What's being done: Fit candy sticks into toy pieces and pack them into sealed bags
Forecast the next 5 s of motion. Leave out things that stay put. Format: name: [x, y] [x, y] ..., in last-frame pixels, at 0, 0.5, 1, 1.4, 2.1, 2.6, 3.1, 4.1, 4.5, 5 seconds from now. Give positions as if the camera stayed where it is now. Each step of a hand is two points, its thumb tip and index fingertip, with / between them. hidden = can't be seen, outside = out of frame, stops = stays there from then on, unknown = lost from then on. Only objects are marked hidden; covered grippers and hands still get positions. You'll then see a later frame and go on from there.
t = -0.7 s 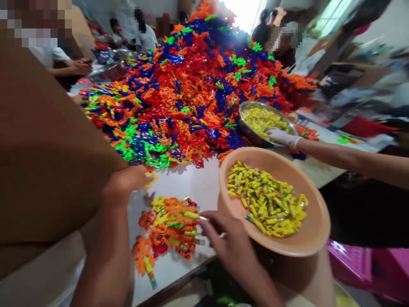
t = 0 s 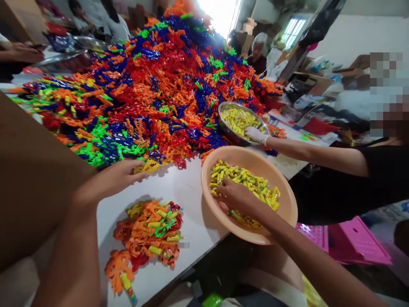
yellow plastic toy piece: [148, 167] [204, 186] [214, 196] [208, 195] [198, 199] [145, 224] [145, 224] hidden hidden hidden
yellow candy stick: hidden [229, 193] [229, 197] [230, 195] [218, 200] [163, 225] [163, 225] hidden hidden hidden
yellow plastic toy piece: hidden hidden hidden hidden hidden [159, 164] [155, 158] [206, 172] [214, 180] [210, 184]
left hand: [152, 174]/[142, 179] [207, 193]/[213, 185] [215, 199]/[224, 192] [214, 198]/[221, 193] [182, 172]/[185, 180] [154, 168]/[161, 163] [154, 158]/[158, 157] [213, 181]/[210, 169] [227, 179]/[224, 175] [224, 190]/[225, 182]
right hand: [220, 196]/[220, 200] [236, 203]/[233, 198] [236, 211]/[233, 209] [233, 204]/[232, 199] [219, 209]/[218, 204] [191, 225]/[186, 221] [222, 199]/[223, 207] [232, 196]/[232, 188] [239, 200]/[238, 191] [231, 195]/[227, 188]

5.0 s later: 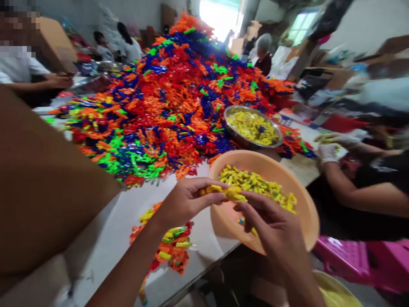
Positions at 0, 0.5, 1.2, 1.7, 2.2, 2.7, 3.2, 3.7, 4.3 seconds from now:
yellow plastic toy piece: [217, 191] [165, 231] [159, 233] hidden hidden hidden hidden hidden hidden
yellow candy stick: [237, 196] [185, 227] [173, 233] hidden hidden hidden hidden hidden hidden
green plastic toy figure: hidden hidden [148, 173] [185, 154] [213, 175] [213, 181] [213, 187] [153, 238] [157, 241]
yellow candy stick: hidden hidden hidden [230, 197] [227, 187] [225, 192] [226, 196] [171, 231] [172, 238]
left hand: [230, 198]/[232, 189] [162, 173]/[162, 174] [148, 171]/[148, 174] [190, 165]/[183, 164] [230, 188]/[226, 180] [221, 182]/[227, 187] [191, 162]/[208, 168] [169, 179]/[179, 175] [175, 166]/[175, 166]
right hand: [239, 203]/[235, 196] [183, 227]/[180, 229] [241, 197]/[237, 197] [230, 202]/[231, 209] [225, 192]/[219, 190] [221, 192]/[217, 195] [223, 197]/[222, 204] [162, 240]/[167, 241] [236, 202]/[226, 205]

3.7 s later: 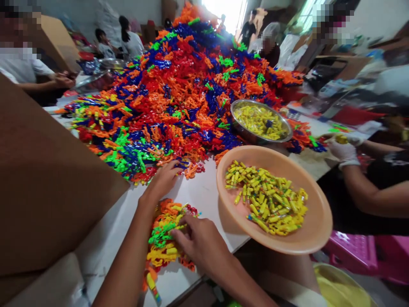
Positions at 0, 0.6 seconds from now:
left hand: [175, 176]/[185, 172] [181, 163]/[181, 163]
right hand: [171, 236]/[176, 237] [243, 198]/[233, 201]

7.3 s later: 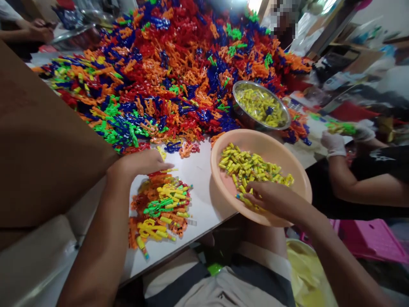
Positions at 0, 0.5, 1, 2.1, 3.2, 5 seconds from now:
yellow plastic toy piece: [162, 153] [163, 156] [164, 162] [214, 217] [202, 243] [199, 197]
yellow candy stick: [245, 200] [241, 196] [241, 199] [261, 247] [229, 253] [203, 211]
green plastic toy figure: hidden hidden [145, 178] [145, 178] [145, 178] [121, 183]
left hand: [172, 167]/[155, 171] [153, 156]/[164, 152] [156, 165]/[161, 160] [238, 230]/[228, 220] [219, 248]/[208, 235] [130, 183]/[131, 176]
right hand: [248, 195]/[253, 200] [245, 198]/[246, 200] [245, 196]/[252, 199] [253, 252]/[254, 243] [229, 255]/[221, 249] unknown

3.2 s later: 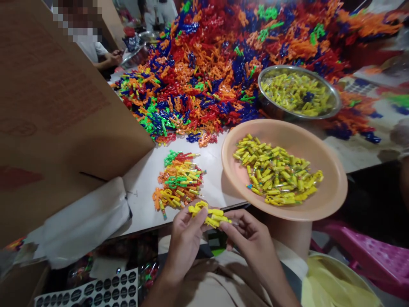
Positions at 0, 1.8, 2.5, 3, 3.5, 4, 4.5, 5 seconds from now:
yellow plastic toy piece: [204, 213] [209, 178] [209, 178] [209, 178] [209, 178] hidden hidden hidden
yellow candy stick: [220, 220] [210, 190] [210, 190] [210, 190] [210, 190] hidden hidden hidden
green plastic toy figure: [169, 159] [150, 156] [203, 190] [210, 203] [210, 185] [206, 179] stops
yellow candy stick: hidden hidden [223, 195] [227, 200] [224, 200] [208, 194] stops
green plastic toy figure: [174, 154] [174, 154] [174, 154] [174, 154] [171, 154] [165, 151] [176, 188] [189, 188]
yellow candy stick: hidden hidden hidden hidden hidden hidden [241, 176] [213, 199]
left hand: [209, 209]/[207, 205] [155, 156]/[158, 154] [213, 195]/[218, 196] [217, 211]/[226, 198] [166, 154]/[170, 155] [171, 154]/[162, 156] [181, 187]/[181, 189] [196, 186]/[192, 190]

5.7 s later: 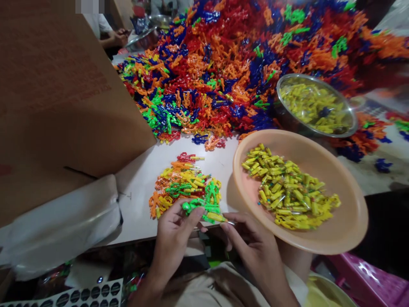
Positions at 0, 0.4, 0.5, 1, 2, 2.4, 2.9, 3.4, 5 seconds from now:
green plastic toy figure: [201, 209] [172, 185] [174, 195] stops
yellow candy stick: [216, 217] [185, 188] [185, 198] [185, 198] hidden hidden hidden hidden hidden
dark blue plastic toy piece: [199, 139] [199, 139] [199, 139] [200, 138] [224, 200] [222, 213] [220, 219] [228, 233] [175, 179]
yellow candy stick: hidden [264, 196] [258, 198] [268, 197] [240, 201] [243, 213] [243, 218] [250, 229] hidden
left hand: [201, 205]/[196, 205] [168, 175]/[162, 168] [169, 169]/[165, 160] [205, 140]/[202, 136] [229, 202]/[237, 200] [227, 218]/[239, 216] [228, 226]/[239, 227] [233, 246]/[239, 232] [178, 168]/[180, 168]
right hand: [223, 225]/[220, 220] [262, 199]/[265, 202] [263, 200]/[261, 198] [273, 204]/[263, 196] [245, 211]/[238, 197] [241, 217]/[235, 210] [240, 223]/[231, 220] [245, 238]/[238, 238] [289, 215]/[284, 209]

